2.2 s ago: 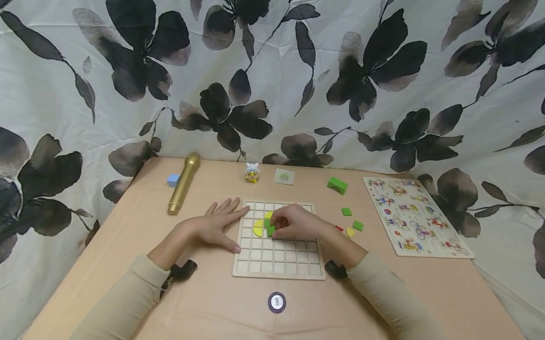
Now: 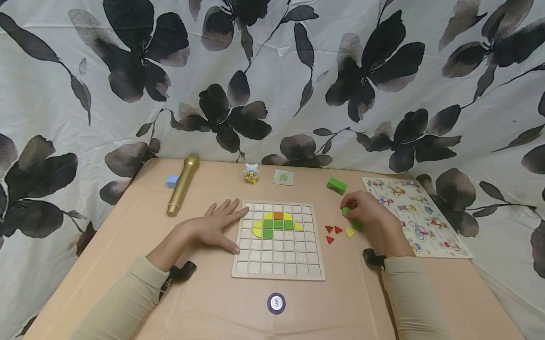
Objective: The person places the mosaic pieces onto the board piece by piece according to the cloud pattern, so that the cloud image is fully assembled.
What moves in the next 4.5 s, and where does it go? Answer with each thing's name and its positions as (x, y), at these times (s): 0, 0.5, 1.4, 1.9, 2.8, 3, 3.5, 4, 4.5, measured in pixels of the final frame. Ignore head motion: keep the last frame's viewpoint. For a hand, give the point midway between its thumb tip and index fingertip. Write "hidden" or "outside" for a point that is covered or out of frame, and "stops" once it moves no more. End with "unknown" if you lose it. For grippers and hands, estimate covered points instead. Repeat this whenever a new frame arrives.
green square tile: (345, 212) (331, 203) (282, 227) (280, 234) stops
green square tile: (357, 226) (357, 226) (357, 226) (357, 226) (357, 226) (357, 226) (356, 226) (338, 212) (293, 230)
right hand: (343, 213) (331, 203) (282, 230) (279, 239) (309, 212) (332, 211) (356, 227) (338, 214) (291, 231)

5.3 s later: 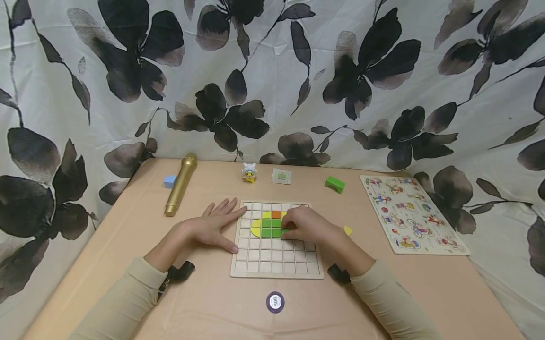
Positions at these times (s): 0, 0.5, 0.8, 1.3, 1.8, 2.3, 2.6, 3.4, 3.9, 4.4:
yellow quarter-circle tile: (348, 230) (348, 230) (348, 230) (348, 230) (348, 230) (344, 225) (338, 216) (299, 229) stops
right hand: (279, 236) (280, 234) (302, 216) (339, 222) (347, 232) (343, 228) (336, 220) (300, 230) (297, 236) (305, 224)

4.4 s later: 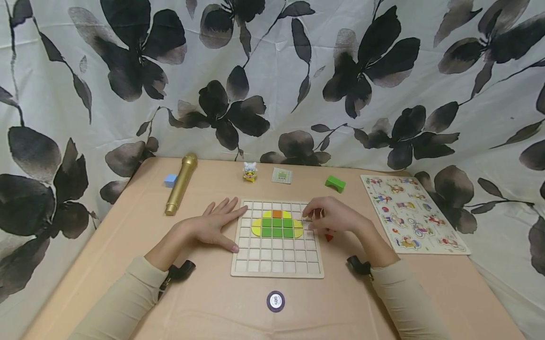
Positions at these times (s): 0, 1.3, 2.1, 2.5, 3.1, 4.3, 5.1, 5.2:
red triangle tile: hidden (331, 218) (274, 238) (266, 244) stops
red triangle tile: (327, 227) (327, 227) (327, 227) (327, 227) (327, 227) (328, 226) (321, 219) (310, 217)
right hand: (305, 223) (329, 221) (275, 239) (264, 246) (263, 247) (325, 228) (320, 220) (310, 219)

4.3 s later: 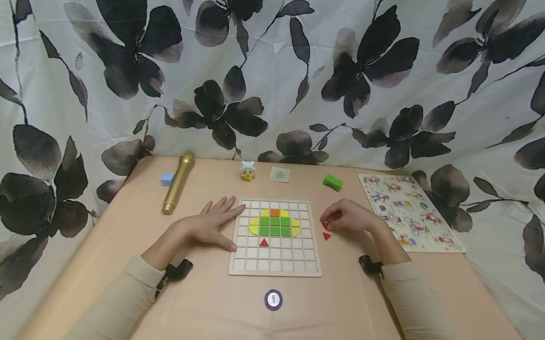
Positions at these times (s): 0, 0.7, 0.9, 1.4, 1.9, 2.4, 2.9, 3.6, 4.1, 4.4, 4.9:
red triangle tile: (325, 225) (318, 217) (308, 216) (274, 241) stops
red triangle tile: (326, 236) (326, 236) (326, 236) (326, 236) (326, 236) (326, 236) (326, 236) (326, 236) (321, 228) (308, 221) (288, 237)
right hand: (323, 226) (318, 219) (308, 218) (273, 243) (273, 245) (273, 245) (301, 221) (324, 237) (319, 228) (307, 223) (287, 241)

